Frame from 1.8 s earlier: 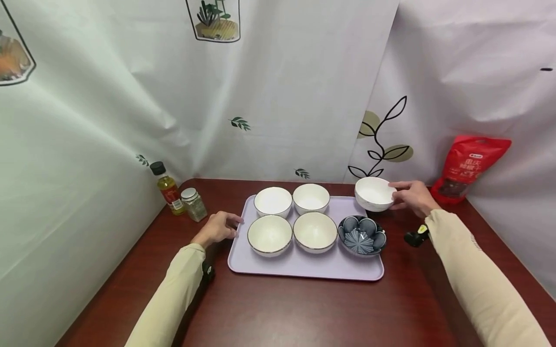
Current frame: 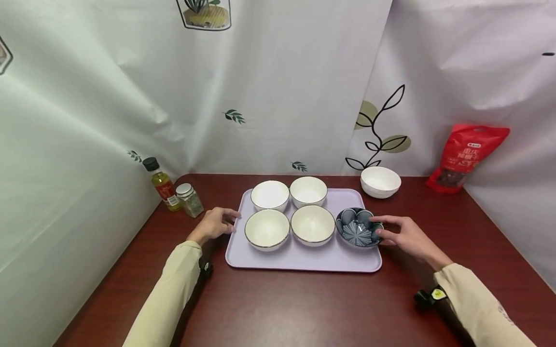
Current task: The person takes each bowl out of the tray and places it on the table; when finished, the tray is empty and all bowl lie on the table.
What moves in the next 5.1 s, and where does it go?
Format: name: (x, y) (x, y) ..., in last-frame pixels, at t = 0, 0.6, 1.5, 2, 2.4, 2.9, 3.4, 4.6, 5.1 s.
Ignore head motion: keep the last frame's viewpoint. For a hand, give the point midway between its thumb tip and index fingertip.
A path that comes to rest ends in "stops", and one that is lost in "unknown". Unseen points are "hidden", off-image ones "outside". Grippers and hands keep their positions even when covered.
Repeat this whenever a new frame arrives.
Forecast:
blue flower-patterned bowl: (359, 228) (371, 224) (414, 209) (423, 197) (422, 189) (422, 186) stops
right hand: (372, 228) (387, 222) (430, 212) (438, 199) (437, 190) (435, 188) (434, 189) (336, 207) (321, 222)

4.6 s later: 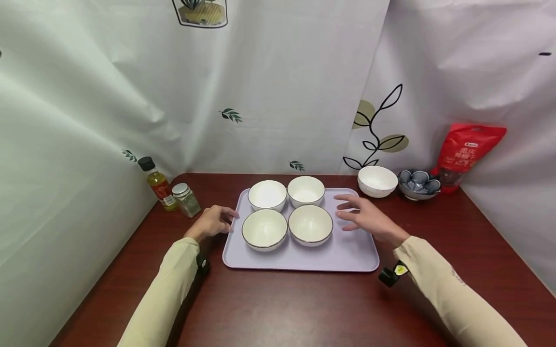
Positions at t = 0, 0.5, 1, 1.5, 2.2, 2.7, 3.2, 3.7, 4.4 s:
cream bowl with dark rim: (310, 226) (310, 225) (313, 226) (340, 225) (389, 217) (390, 210) (386, 209) stops
right hand: (334, 207) (319, 222) (322, 223) (352, 223) (400, 216) (401, 211) (398, 208) (403, 203) (344, 185)

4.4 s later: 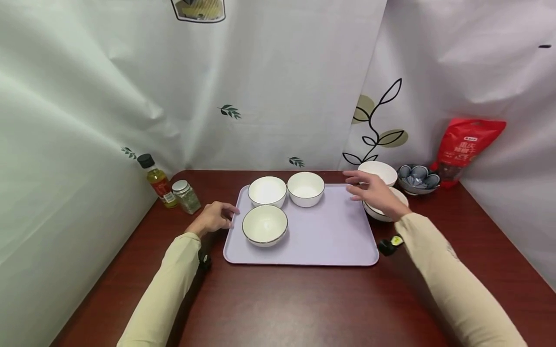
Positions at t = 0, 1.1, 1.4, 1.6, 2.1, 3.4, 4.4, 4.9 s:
deep white bowl with dark rim: (306, 189) (305, 188) (307, 191) (314, 188) (335, 185) (418, 194) (436, 210) (434, 210)
right hand: (344, 181) (313, 185) (317, 186) (325, 183) (348, 179) (431, 191) (452, 212) unknown

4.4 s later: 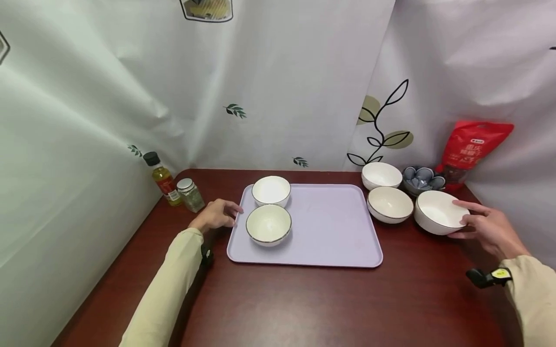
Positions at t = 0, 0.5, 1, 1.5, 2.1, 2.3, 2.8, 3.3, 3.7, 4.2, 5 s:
cream bowl with dark rim: (268, 225) (268, 225) (268, 225) (268, 225) (268, 225) (268, 225) (268, 225) (268, 224) (274, 225) (298, 222) (363, 227)

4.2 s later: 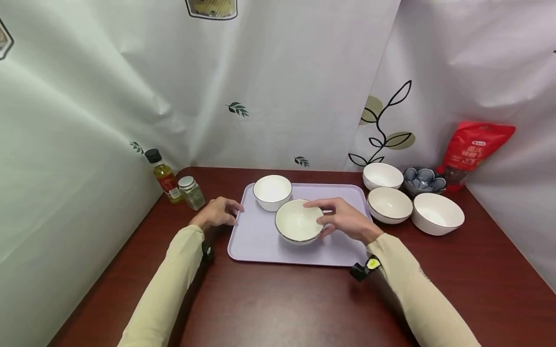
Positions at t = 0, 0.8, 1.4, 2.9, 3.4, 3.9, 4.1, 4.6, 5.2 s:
cream bowl with dark rim: (300, 222) (364, 227) (398, 239) (407, 244) stops
right hand: (307, 215) (374, 224) (409, 237) (420, 227) (359, 198) (294, 188) (286, 185) (279, 189) (286, 188)

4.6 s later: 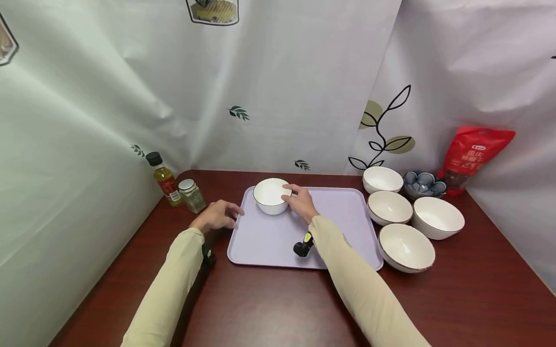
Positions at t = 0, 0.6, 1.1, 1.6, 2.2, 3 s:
deep white bowl with dark rim: (273, 196) (276, 197) (294, 194) (330, 192) (387, 203) (461, 230)
right hand: (279, 192) (286, 191) (306, 186) (344, 184) (402, 195) (482, 227)

